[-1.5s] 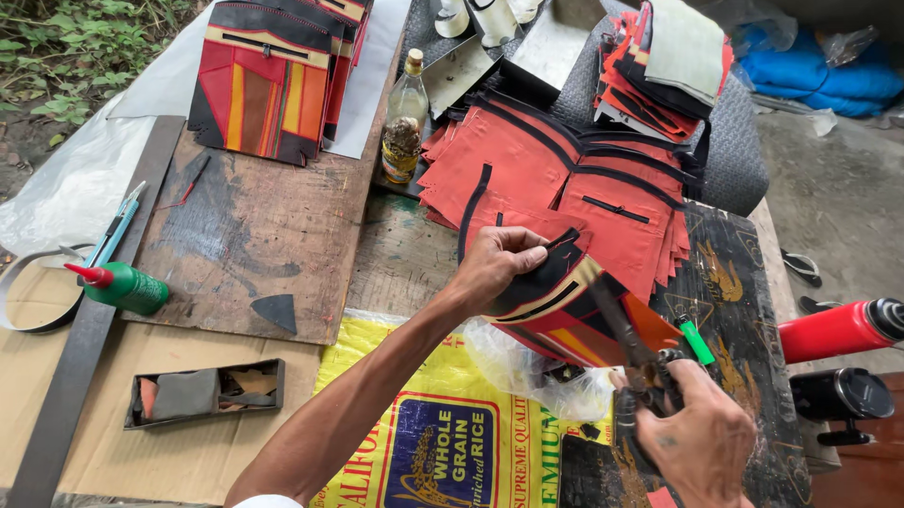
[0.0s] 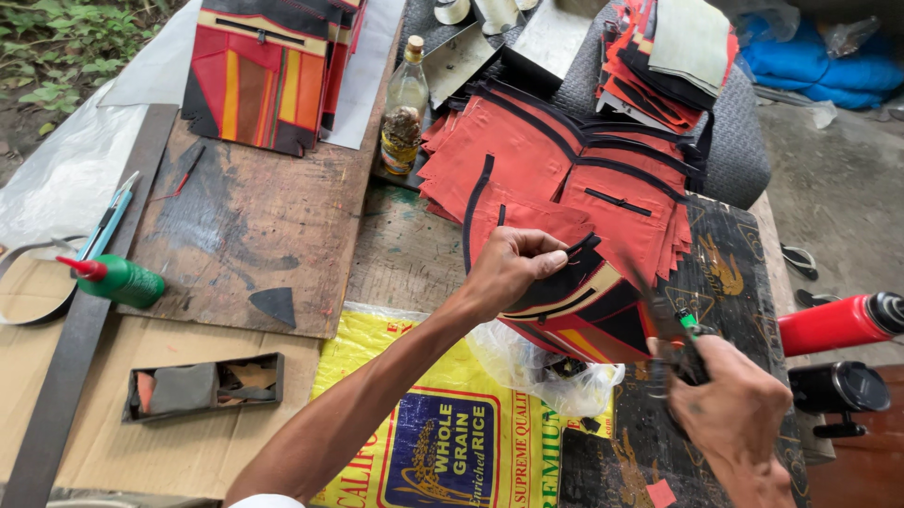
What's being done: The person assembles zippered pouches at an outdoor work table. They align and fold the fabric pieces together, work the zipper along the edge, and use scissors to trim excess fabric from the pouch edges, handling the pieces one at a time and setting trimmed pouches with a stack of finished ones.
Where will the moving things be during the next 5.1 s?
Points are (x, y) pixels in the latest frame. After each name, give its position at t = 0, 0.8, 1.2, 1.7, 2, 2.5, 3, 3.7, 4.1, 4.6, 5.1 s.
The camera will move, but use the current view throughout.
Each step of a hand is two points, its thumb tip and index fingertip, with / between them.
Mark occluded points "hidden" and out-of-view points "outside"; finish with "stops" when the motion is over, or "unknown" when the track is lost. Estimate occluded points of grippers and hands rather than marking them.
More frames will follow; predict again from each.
patchwork zippered pouch with red lining: (576, 303) (520, 240) (519, 240) (509, 264) (499, 287) (467, 322) (463, 334) (432, 378) (435, 381) (431, 381) (434, 390)
large black-handled scissors: (667, 332) (648, 261) (619, 278) (636, 268) (614, 289) (579, 369) (570, 398) (549, 424) (548, 420) stops
left hand: (567, 260)/(572, 255) (473, 173)/(468, 178) (483, 165)/(477, 169) (436, 167)/(434, 171) (436, 207)/(435, 211) (432, 220)/(427, 220) (431, 220)/(425, 224) (471, 303)/(466, 296) (473, 307)/(470, 302) (472, 308)/(471, 303) (484, 320)/(479, 312)
right hand: (658, 349)/(693, 350) (623, 268)/(637, 283) (597, 281)/(611, 293) (631, 279)/(603, 279) (570, 308)/(591, 316) (520, 385)/(534, 369) (508, 411)/(517, 399) (526, 458)/(529, 455) (518, 439)/(526, 448) (515, 435)/(522, 445) (517, 431)/(522, 456)

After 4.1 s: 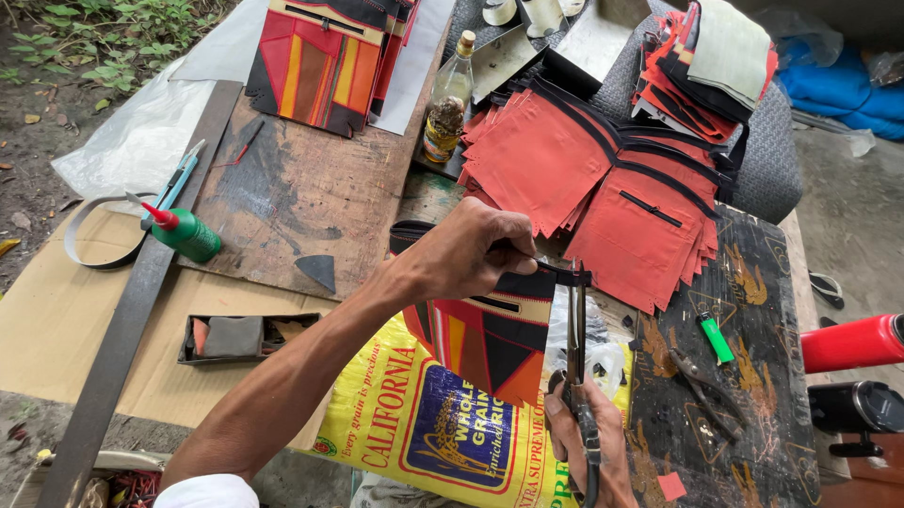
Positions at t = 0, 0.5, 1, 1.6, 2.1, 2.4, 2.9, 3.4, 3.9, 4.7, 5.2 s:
patchwork zippered pouch with red lining: (483, 325) (479, 324) (482, 333) (485, 325) (481, 325) (482, 328) (483, 330) (483, 330) (487, 327) (490, 329) (439, 373)
large black-handled scissors: (576, 381) (571, 380) (568, 384) (573, 381) (570, 382) (570, 383) (569, 385) (568, 382) (566, 379) (566, 381) (611, 369)
left hand: (522, 262)/(521, 256) (521, 263)/(522, 257) (532, 275)/(528, 266) (519, 274)/(520, 267) (522, 276)/(520, 267) (521, 276)/(523, 268) (521, 278)/(524, 271) (519, 276)/(521, 269) (531, 277)/(521, 267) (529, 277)/(524, 269) (488, 235)/(485, 224)
right hand: (548, 395)/(554, 405) (545, 392)/(550, 403) (546, 391)/(548, 415) (538, 394)/(541, 404) (541, 390)/(542, 407) (542, 390)/(545, 411) (539, 394)/(542, 411) (539, 388)/(542, 413) (530, 393)/(536, 406) (541, 390)/(541, 412) (576, 377)/(603, 400)

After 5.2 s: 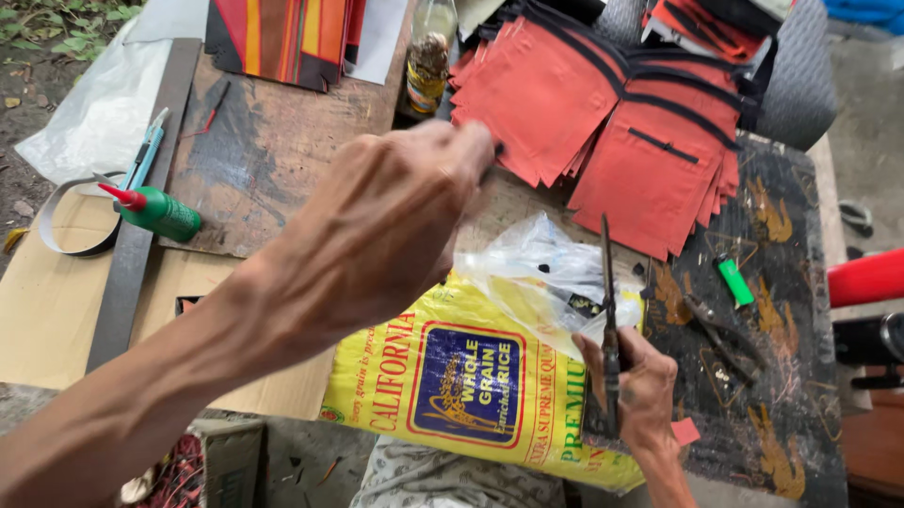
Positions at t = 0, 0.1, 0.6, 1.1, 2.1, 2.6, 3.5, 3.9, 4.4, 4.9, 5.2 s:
patchwork zippered pouch with red lining: (410, 355) (394, 369) (486, 332) (480, 319) (429, 296) (435, 305) (441, 318) (448, 323) stops
large black-handled scissors: (609, 339) (614, 330) (681, 316) (661, 297) stops
small black zipper slider: hidden hidden hidden hidden hidden hidden (603, 269) (543, 280) stops
left hand: (453, 191)/(448, 178) (446, 211)/(449, 202) (533, 236)/(530, 236) (487, 274)/(471, 241) (491, 305)/(500, 268) (501, 292)/(506, 265) (522, 292)/(532, 289) (531, 288)/(532, 288) (528, 284)/(533, 284) (531, 283)/(537, 283) (533, 283)/(538, 279)
right hand: (579, 338)/(608, 360) (580, 334)/(612, 351) (645, 335)/(679, 355) (625, 324)/(630, 307) (554, 311)/(565, 267) (596, 307)/(589, 297) (616, 269)/(606, 261) (560, 280)/(551, 269) stops

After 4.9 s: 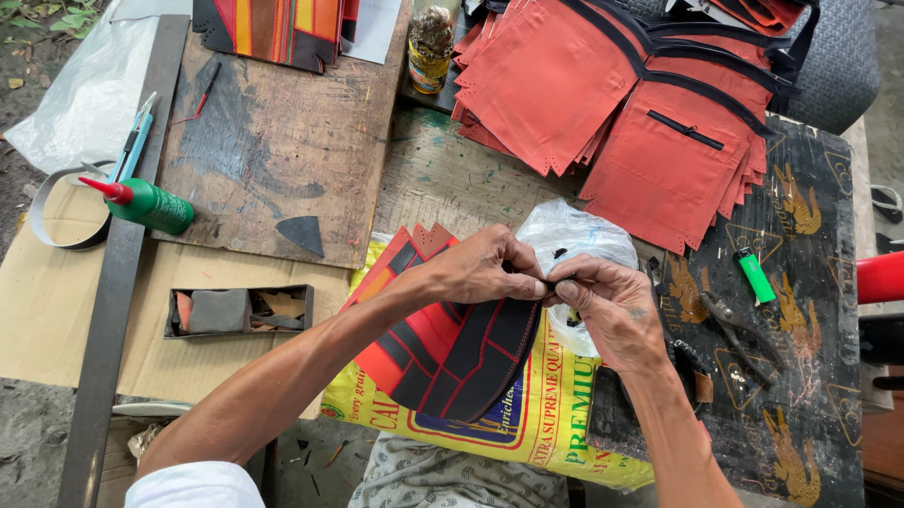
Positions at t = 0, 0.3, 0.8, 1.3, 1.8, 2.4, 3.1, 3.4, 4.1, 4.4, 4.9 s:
patchwork zippered pouch with red lining: (449, 339) (446, 334) (432, 343) (364, 273) (484, 340) (464, 396) (472, 402) (489, 402) (486, 402) (480, 404) (488, 394)
small black zipper slider: (549, 286) (548, 284) (530, 283) (239, 87) (521, 217) (522, 278) (529, 288) (532, 292) (525, 301) (529, 300) (545, 289)
left hand: (536, 292)/(543, 290) (538, 293)/(543, 287) (525, 292)/(529, 287) (193, 100)/(227, 90) (505, 238)/(506, 239) (497, 298)/(501, 295) (502, 313)/(506, 307) (513, 309)/(530, 291) (508, 309)/(522, 294) (514, 309)/(506, 306) (526, 293)/(534, 289)
right hand: (565, 288)/(559, 276) (562, 288)/(556, 273) (545, 292)/(542, 270) (542, 315)/(539, 291) (547, 261)/(535, 250) (536, 319)/(554, 268) (538, 318)/(540, 269) (549, 308)/(549, 271) (544, 307)/(540, 279) (544, 306)/(540, 285) (561, 292)/(569, 281)

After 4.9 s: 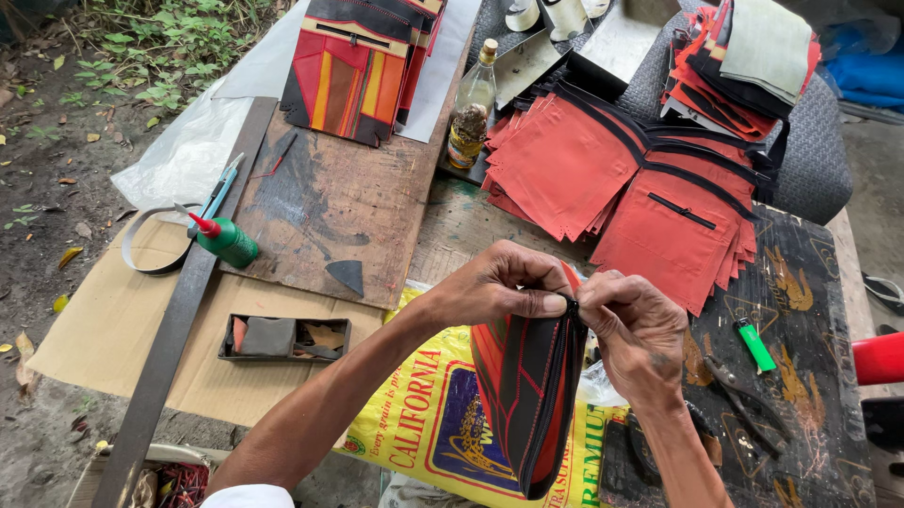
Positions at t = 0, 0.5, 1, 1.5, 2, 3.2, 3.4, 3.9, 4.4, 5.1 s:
patchwork zippered pouch with red lining: (525, 388) (526, 383) (534, 379) (507, 298) (499, 280) (505, 406) (517, 398) (512, 397) (517, 405) (523, 396)
small black zipper slider: (572, 308) (571, 296) (575, 293) (526, 309) (510, 332) (555, 348) (564, 352) (567, 296) (556, 303) (556, 291)
left hand: (558, 309)/(563, 308) (559, 298)/(556, 297) (561, 284)/(568, 286) (522, 201)/(532, 207) (517, 185)/(516, 197) (521, 358)/(531, 337) (536, 344)/(528, 321) (530, 342)/(519, 336) (543, 316)/(542, 324) (548, 300)/(555, 297)
right hand: (584, 311)/(590, 302) (601, 299)/(611, 279) (587, 297)/(591, 288) (536, 310)/(536, 307) (524, 324)/(523, 325) (561, 410)/(563, 410) (569, 354)/(575, 350) (575, 291)/(579, 290) (572, 299)/(566, 292) (564, 293)/(560, 288)

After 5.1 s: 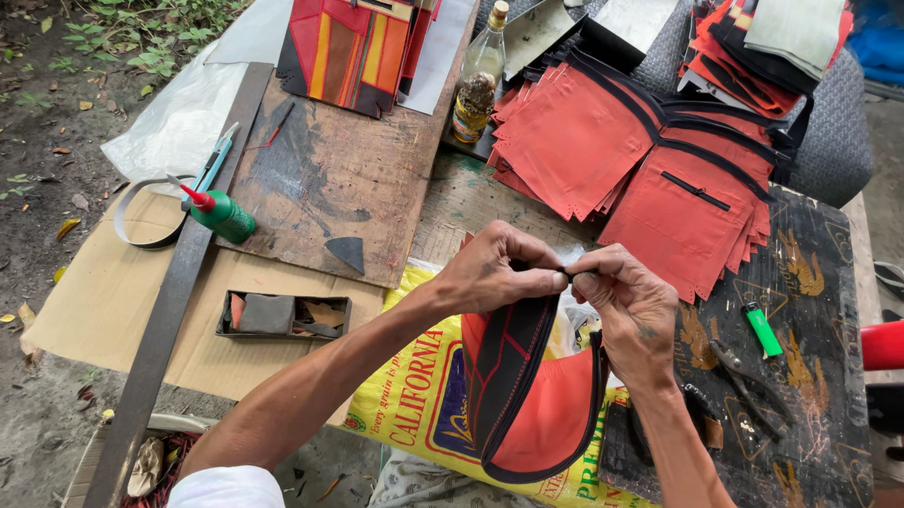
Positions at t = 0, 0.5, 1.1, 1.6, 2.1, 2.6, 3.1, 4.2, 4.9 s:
patchwork zippered pouch with red lining: (530, 384) (543, 286) (543, 329) (507, 370) (515, 374) (521, 376) (519, 379) (532, 394) (552, 394)
small black zipper slider: (568, 275) (561, 260) (553, 241) (537, 284) (550, 287) (559, 293) (559, 296) (567, 301) (577, 297)
left hand: (559, 284)/(566, 281) (450, 144)/(454, 145) (545, 252)/(547, 256) (526, 295)/(529, 295) (538, 302)/(546, 296) (548, 295)/(558, 291) (550, 297)/(553, 292) (554, 293)/(561, 297) (564, 288)/(568, 297)
right hand: (577, 277)/(572, 271) (671, 368)/(675, 351) (575, 259)/(570, 246) (558, 310)/(577, 280) (566, 312)/(567, 280) (576, 304)/(577, 281) (573, 304)/(576, 283) (581, 304)/(587, 291) (592, 302)/(598, 287)

